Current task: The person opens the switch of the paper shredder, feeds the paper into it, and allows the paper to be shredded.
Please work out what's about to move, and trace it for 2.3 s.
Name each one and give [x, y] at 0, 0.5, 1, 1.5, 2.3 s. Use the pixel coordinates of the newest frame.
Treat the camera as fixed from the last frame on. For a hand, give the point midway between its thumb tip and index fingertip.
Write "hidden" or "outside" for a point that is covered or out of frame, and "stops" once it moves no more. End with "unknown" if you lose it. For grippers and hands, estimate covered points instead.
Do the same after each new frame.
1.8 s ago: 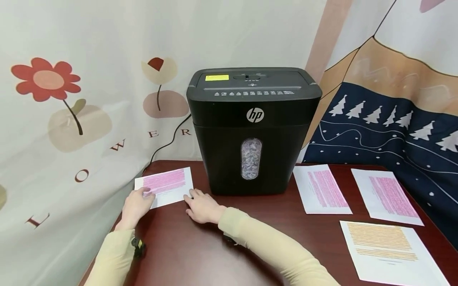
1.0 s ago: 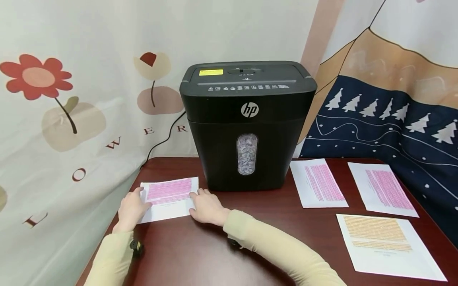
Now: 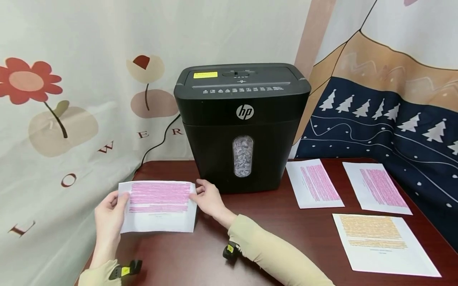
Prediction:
white paper with pink highlighted text: [158, 206] [174, 194] [210, 186] [229, 172] [243, 133]
left hand: [119, 193] [132, 183] [166, 184] [182, 172] [189, 131]
right hand: [187, 188] [204, 189] [241, 174] [263, 162] [288, 116]

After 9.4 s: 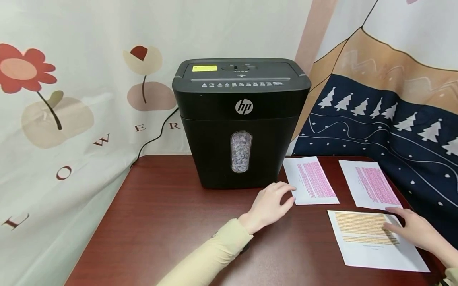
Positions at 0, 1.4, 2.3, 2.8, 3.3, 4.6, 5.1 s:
white paper with orange highlighted text: [373, 238] [337, 236] [316, 226] [304, 212] [287, 191] [249, 126] [247, 91]
left hand: [289, 194] [296, 212] [280, 198] [267, 190] [248, 177] [192, 120] [177, 82]
right hand: [382, 221] [349, 224] [344, 214] [331, 208] [316, 190] [299, 116] [304, 75]

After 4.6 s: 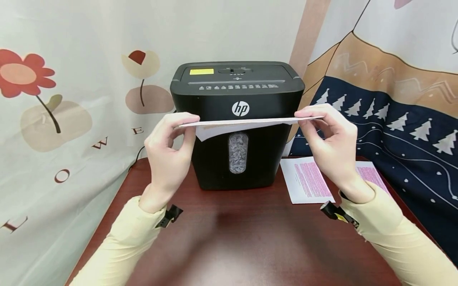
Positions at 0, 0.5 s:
white paper with orange highlighted text: [245, 126] [243, 93]
left hand: [189, 121] [175, 85]
right hand: [293, 116] [297, 78]

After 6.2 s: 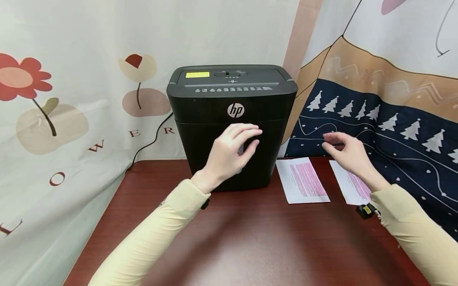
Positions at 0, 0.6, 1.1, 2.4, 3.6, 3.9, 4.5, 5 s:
white paper with pink highlighted text: [302, 180] [302, 180] [300, 187] [296, 214] [275, 190] [270, 182] [262, 167] [252, 138]
left hand: [253, 136] [274, 179] [276, 190] [269, 190] [241, 179] [233, 175] [220, 165] [199, 141]
right hand: [319, 140] [314, 181] [315, 197] [314, 212] [303, 190] [299, 181] [297, 161] [299, 124]

